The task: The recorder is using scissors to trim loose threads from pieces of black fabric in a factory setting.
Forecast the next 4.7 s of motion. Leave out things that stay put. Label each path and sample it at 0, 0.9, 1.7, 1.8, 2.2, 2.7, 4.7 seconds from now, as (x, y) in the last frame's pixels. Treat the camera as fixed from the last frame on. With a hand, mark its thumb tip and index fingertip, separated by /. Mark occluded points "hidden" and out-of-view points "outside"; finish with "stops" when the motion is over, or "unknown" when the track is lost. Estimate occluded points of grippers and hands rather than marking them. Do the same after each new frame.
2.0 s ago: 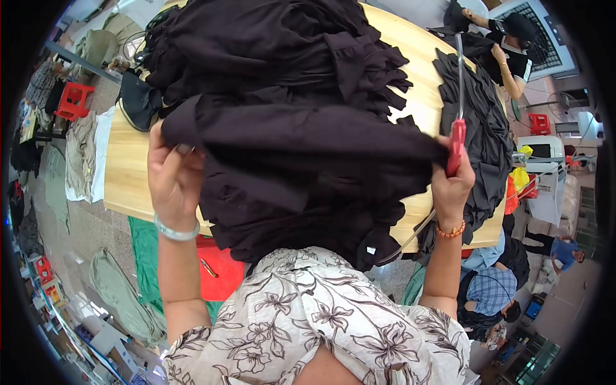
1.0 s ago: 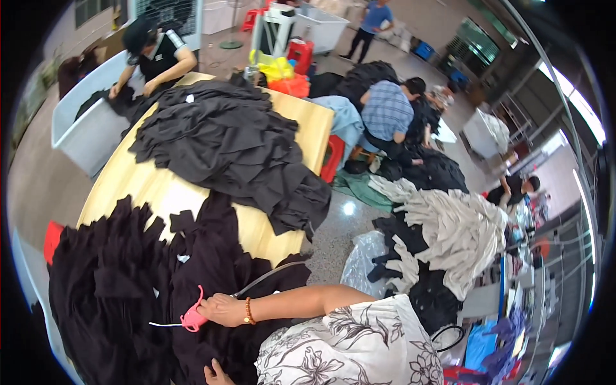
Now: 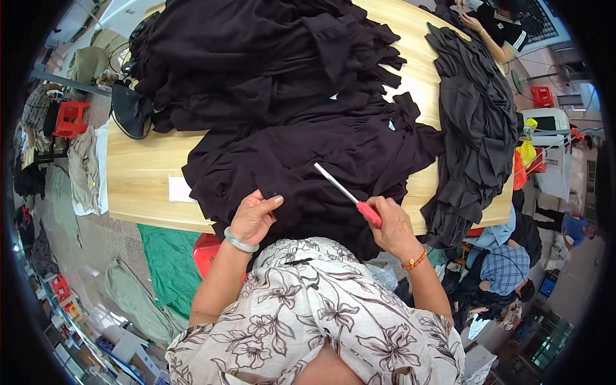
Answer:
red-handled tool with long metal tip: (364, 209) (346, 206) (329, 196) (317, 188) (334, 168) (345, 226) (341, 222)
left hand: (280, 199)/(280, 191) (250, 148)/(265, 151) (294, 197)/(298, 197) (295, 202)/(301, 199) (291, 220)/(290, 216) (273, 215)/(271, 209) (273, 205)/(268, 201)
right hand: (370, 218)/(371, 204) (355, 218)/(352, 204) (335, 210)/(332, 193) (320, 205)/(318, 187) (334, 183)/(336, 167) (351, 239)/(354, 221) (355, 235)/(357, 221)

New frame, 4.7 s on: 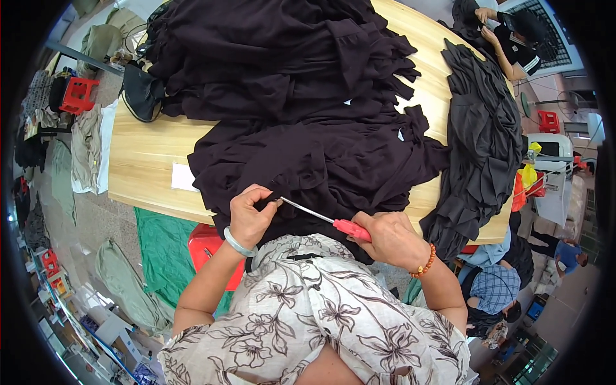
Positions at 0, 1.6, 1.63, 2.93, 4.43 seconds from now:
red-handled tool with long metal tip: (344, 226) (328, 200) (330, 199) (383, 148) (449, 112)
black shirt: (318, 171) (301, 158) (301, 159) hidden hidden
black shirt: hidden hidden hidden (314, 166) (312, 152)
left hand: (277, 202)/(273, 198) (147, 198)/(138, 187) (103, 204)/(101, 189) (242, 153)/(242, 151) (212, 121)/(207, 115)
right hand: (356, 240)/(359, 226) (333, 204)/(332, 189) (337, 191)/(338, 178) (380, 176)/(387, 158) (435, 135)/(445, 125)

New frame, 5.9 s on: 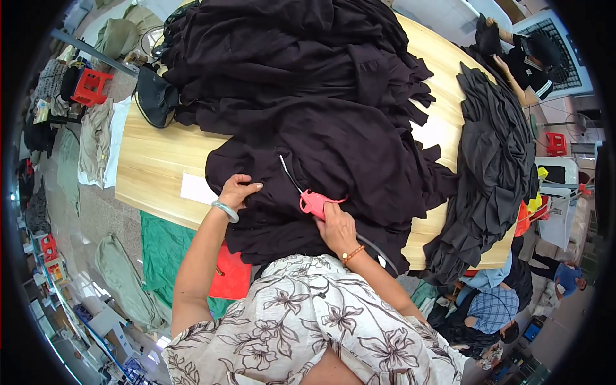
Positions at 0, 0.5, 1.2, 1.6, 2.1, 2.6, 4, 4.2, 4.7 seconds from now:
red-handled tool with long metal tip: (311, 201) (429, 206) (390, 190) (356, 223) (339, 225) (344, 223) (360, 188) (369, 189) (357, 193)
black shirt: (337, 159) (320, 194) (343, 177) (339, 171) (335, 173) (340, 173) (335, 170) (337, 173) (357, 176)
left hand: (260, 185)/(253, 180) (223, 245)/(212, 204) (280, 170)/(282, 174) (273, 173)/(269, 178) (268, 180)/(268, 178) (272, 172)/(279, 167) (266, 161)/(264, 141) (285, 206)/(282, 188) (261, 189)/(259, 184)
right hand: (318, 218)/(325, 208) (418, 233)/(420, 221) (388, 203)/(400, 200) (365, 237)/(371, 221) (353, 241)/(353, 225) (357, 236)/(355, 219) (362, 202)/(364, 188) (370, 201)/(372, 189) (359, 207)/(359, 195)

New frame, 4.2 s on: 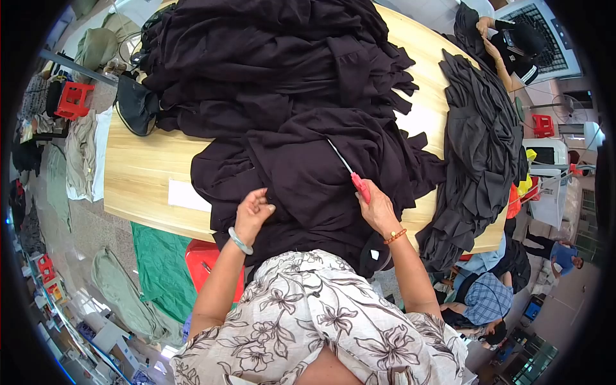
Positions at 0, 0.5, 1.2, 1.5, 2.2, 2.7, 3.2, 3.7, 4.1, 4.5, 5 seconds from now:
red-handled tool with long metal tip: (358, 182) (346, 187) (355, 212) (347, 230) (338, 216) (316, 183) (354, 228) (350, 235) (345, 234) (315, 217) (446, 75)
black shirt: (325, 168) (346, 170) (336, 166) (326, 169) (334, 171) (333, 170) (332, 170) (334, 172) (333, 169) (317, 166) outside
left hand: (275, 204)/(271, 187) (250, 190)/(248, 184) (277, 200)/(273, 195) (274, 202)/(268, 197) (292, 213)/(290, 209) (289, 224)/(288, 217) (279, 208)/(276, 203) (277, 209)/(276, 203) (275, 204)/(274, 200) (204, 207)/(183, 205) unknown
right hand: (360, 194)/(361, 182) (349, 201)/(348, 189) (367, 227)/(358, 208) (363, 242)/(354, 225) (341, 232)/(334, 209) (319, 200)/(314, 183) (359, 242)/(356, 221) (358, 251)/(363, 235) (356, 249)/(361, 235) (327, 229)/(330, 215) (436, 77)/(447, 82)

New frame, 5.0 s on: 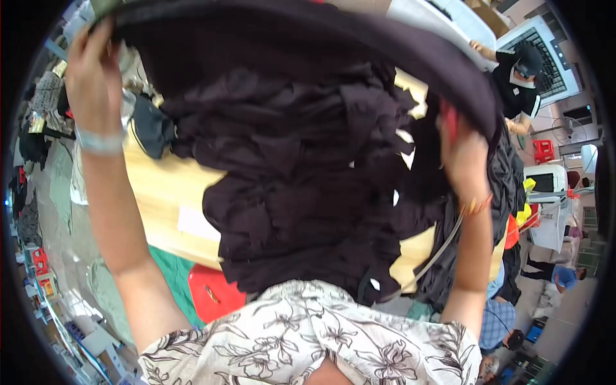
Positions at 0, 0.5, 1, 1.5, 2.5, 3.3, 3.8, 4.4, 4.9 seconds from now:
red-handled tool with long metal tip: (449, 120) (405, 195) (354, 272) (351, 272) (372, 259) (333, 273) (471, 267) (394, 215) (344, 262)
black shirt: hidden hidden hidden hidden (311, 251) (316, 289) (325, 288) (329, 202) (330, 200)
stack of black shirts: (308, 231) (308, 231) (312, 243) (319, 245) (321, 214) (372, 208) (372, 208) hidden hidden
left hand: (115, 34)/(112, 17) (231, 186)/(230, 183) (271, 277)/(270, 252) (268, 282)/(269, 263) (299, 258)/(310, 243) (251, 374)/(222, 363) (115, 312)/(107, 289) (272, 217)/(273, 210) (276, 202)/(273, 206)
right hand: (440, 123)/(451, 126) (398, 210)/(405, 216) (363, 290)/(365, 264) (360, 291)/(361, 279) (360, 269)/(370, 262) (314, 309)/(324, 279) (446, 277)/(450, 261) (393, 229)/(400, 228) (350, 272)/(352, 260)

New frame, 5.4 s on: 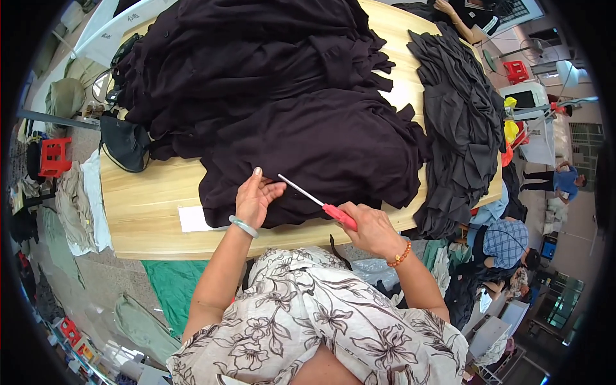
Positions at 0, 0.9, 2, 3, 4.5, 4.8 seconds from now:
red-handled tool with long metal tip: (333, 212) (360, 219) (353, 220) (337, 237) (321, 237) (316, 241)
left hand: (261, 169)/(271, 175) (285, 205)/(281, 194) (286, 206)/(284, 203) (264, 209)/(259, 199) (259, 213)/(252, 207) (261, 214)/(254, 209)
right hand: (342, 223)/(344, 213) (368, 230)/(366, 219) (365, 229)/(363, 218) (349, 246)/(344, 233) (334, 250)/(334, 237) (335, 253)/(331, 241)

